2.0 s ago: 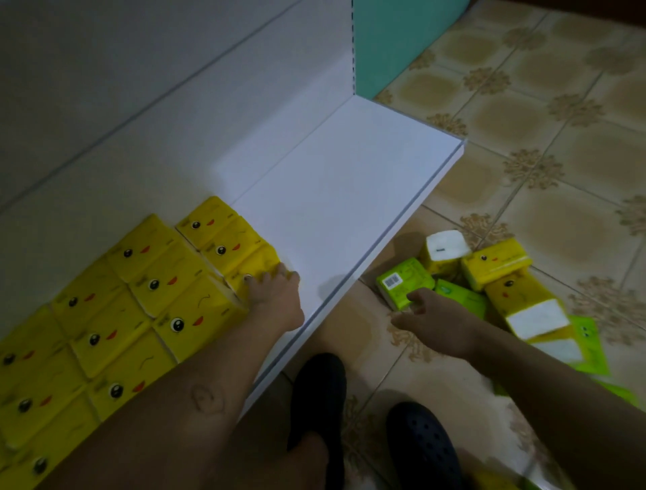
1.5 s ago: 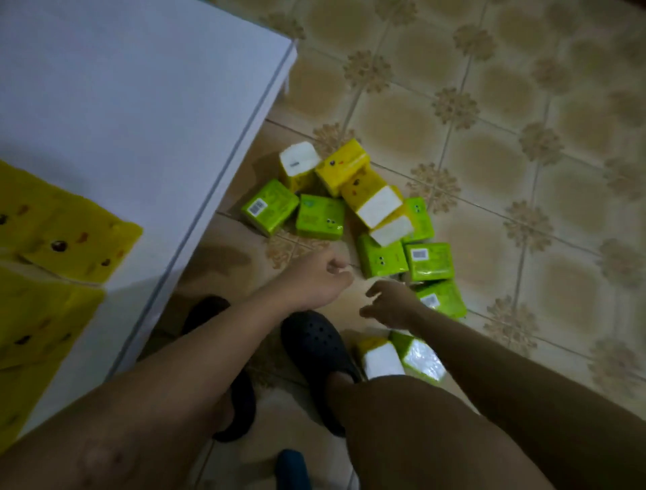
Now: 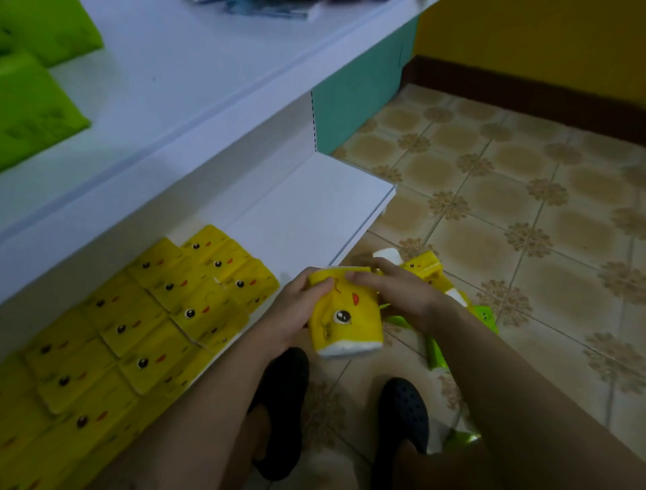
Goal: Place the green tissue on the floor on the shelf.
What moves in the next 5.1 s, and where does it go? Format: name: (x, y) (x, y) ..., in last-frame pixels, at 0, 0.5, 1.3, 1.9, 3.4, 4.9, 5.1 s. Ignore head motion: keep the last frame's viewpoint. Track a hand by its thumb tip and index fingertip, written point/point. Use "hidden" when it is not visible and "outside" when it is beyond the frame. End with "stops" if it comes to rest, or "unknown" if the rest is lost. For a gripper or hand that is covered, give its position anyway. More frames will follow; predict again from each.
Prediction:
yellow tissue pack: (345, 311) (333, 279) (237, 215) (216, 220) (196, 246) stops
green tissue pack: (396, 320) (396, 320) (396, 320) (396, 320) (380, 262) outside outside
left hand: (333, 277)/(335, 273) (335, 292)/(320, 256) (235, 244)/(210, 199) (236, 260)/(231, 239) (373, 285)/(372, 287) outside outside
right hand: (345, 273)/(349, 267) (345, 264)/(349, 262) (288, 227)/(287, 228) (299, 259)/(300, 259) (389, 282)/(391, 288) outside outside/(200, 14)

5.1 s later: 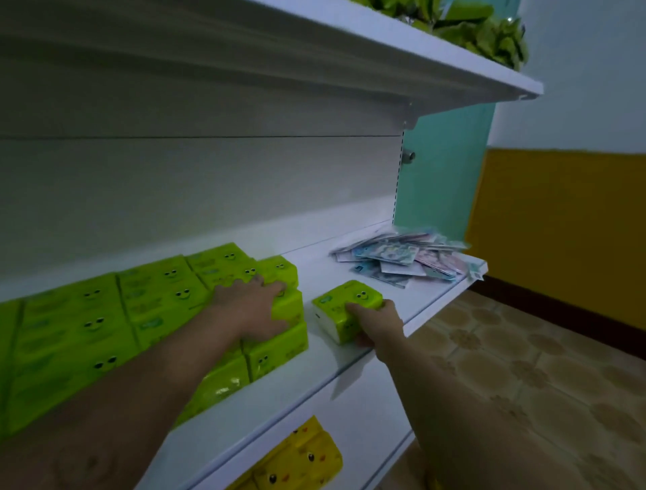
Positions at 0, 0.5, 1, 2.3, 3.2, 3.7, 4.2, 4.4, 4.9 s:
green tissue pack: (346, 308) (296, 280) (303, 285) stops
green tissue pack: outside outside outside outside outside (484, 409) (373, 325) (348, 317) (327, 309)
left hand: (294, 321)/(287, 281) (279, 337)/(282, 288) (321, 351)/(323, 292) outside (469, 477)/(461, 467) (463, 386)/(438, 389) (328, 310)/(319, 286) (280, 332)/(273, 290) (281, 347)/(274, 295)
right hand: (344, 302)/(367, 306) (300, 289)/(305, 294) (365, 329)/(358, 313) outside outside (507, 425)/(510, 415) (385, 317)/(402, 326) (358, 300)/(374, 314) (339, 322)/(348, 311)

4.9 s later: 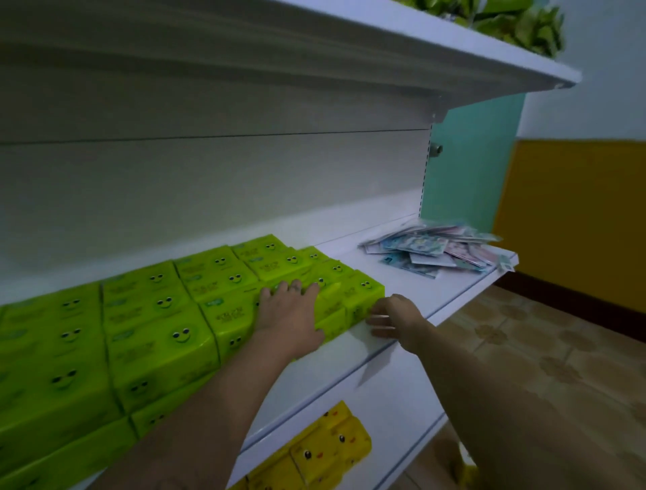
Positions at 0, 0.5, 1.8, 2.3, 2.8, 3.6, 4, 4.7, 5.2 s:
green tissue pack: outside outside outside outside (557, 462) (401, 295) (374, 247) (300, 240) (305, 243)
left hand: (325, 326)/(317, 279) (456, 371)/(438, 328) outside outside (564, 432)/(541, 423) (398, 284)/(380, 269) (323, 261)/(313, 242) (309, 279)/(291, 267) (316, 277)/(298, 250)
right hand: (374, 307)/(381, 297) (475, 371)/(465, 351) outside outside outside/(563, 422) (412, 302)/(407, 308) (382, 242)/(386, 250) (303, 251)/(308, 254) (365, 269)/(367, 259)

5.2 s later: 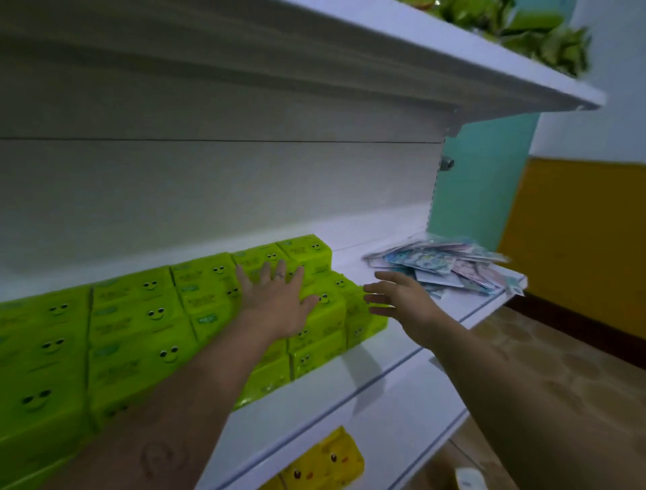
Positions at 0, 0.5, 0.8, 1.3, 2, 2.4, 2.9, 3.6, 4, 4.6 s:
yellow tissue pack: outside outside outside outside (482, 481) (451, 483) (348, 415) (328, 415) stops
left hand: (317, 294)/(300, 263) (511, 483)/(498, 450) outside outside (474, 481)/(469, 476) outside/(431, 447) (348, 436)/(332, 395) (408, 471)/(402, 452) outside outside
right hand: (369, 288)/(371, 277) (556, 471)/(545, 461) outside outside (501, 469)/(502, 485) (445, 470)/(452, 478) (401, 447)/(405, 447) outside outside outside

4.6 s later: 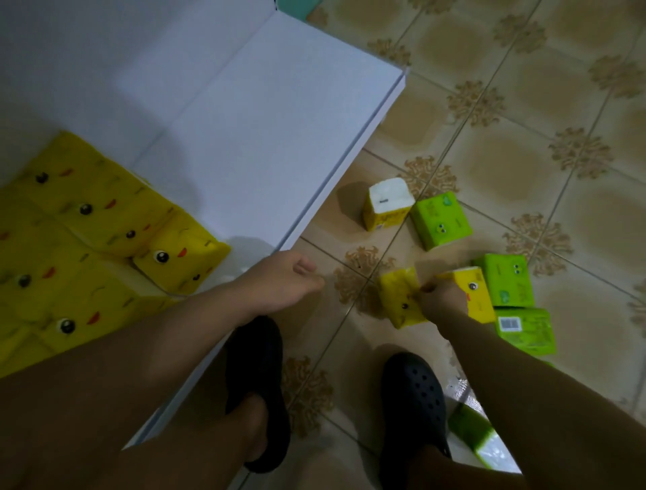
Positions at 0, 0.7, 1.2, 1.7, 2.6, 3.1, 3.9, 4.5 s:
yellow tissue pack: (404, 297) (342, 258) (303, 285) (277, 217) (170, 236) (150, 240) (164, 249) (164, 249)
yellow tissue pack: (470, 293) (470, 293) (470, 293) (470, 293) (470, 293) (470, 293) (465, 297) (445, 294)
left hand: (326, 276)/(319, 264) (333, 269)/(312, 238) (280, 294)/(295, 246) (287, 154)/(220, 175) (186, 251)/(190, 219) (213, 248)/(208, 212) (428, 256)/(419, 243) (398, 268)/(388, 252)
right hand: (418, 293)/(419, 294) (354, 249)/(353, 233) (306, 285)/(297, 233) (264, 286)/(320, 223) (322, 272)/(342, 206) (353, 280)/(357, 233) (471, 297)/(497, 297) (438, 308)/(457, 313)

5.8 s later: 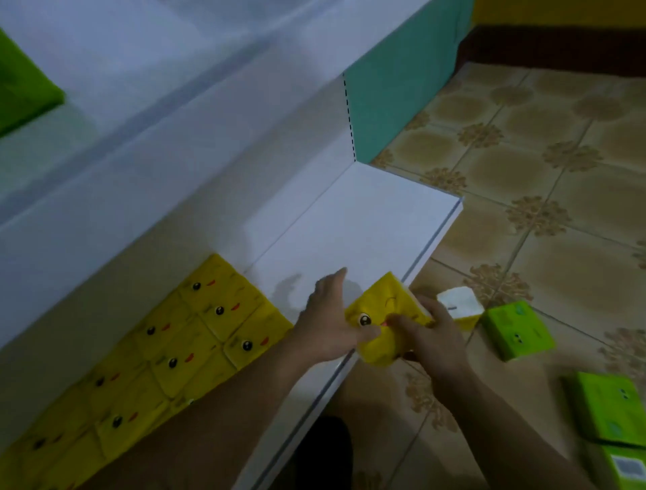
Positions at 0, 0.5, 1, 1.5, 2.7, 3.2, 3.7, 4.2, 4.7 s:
yellow tissue pack: (388, 318) (294, 254) (264, 256) (260, 259) (260, 259) (260, 259) (260, 259) (260, 259) hidden
yellow tissue pack: (459, 308) (459, 308) (459, 308) (466, 307) (420, 320) (315, 278) (285, 280) (291, 283) (291, 283)
green tissue pack: (518, 329) (518, 329) (518, 329) (518, 329) (518, 329) (518, 329) (518, 329) (514, 326) (496, 348)
left hand: (378, 327)/(342, 267) (302, 271)/(275, 224) (301, 278)/(287, 264) (459, 329)/(453, 282) (430, 359)/(401, 268) (321, 289)/(306, 247) (332, 295)/(327, 267) (466, 333)/(461, 318) (455, 360)/(445, 347)
right hand: (391, 312)/(407, 296) (383, 293)/(398, 280) (409, 314)/(413, 310) (455, 366)/(455, 362) (414, 312)/(440, 309) (401, 302)/(409, 299) (443, 328)/(441, 329) (504, 342)/(537, 330) (493, 373)/(524, 336)

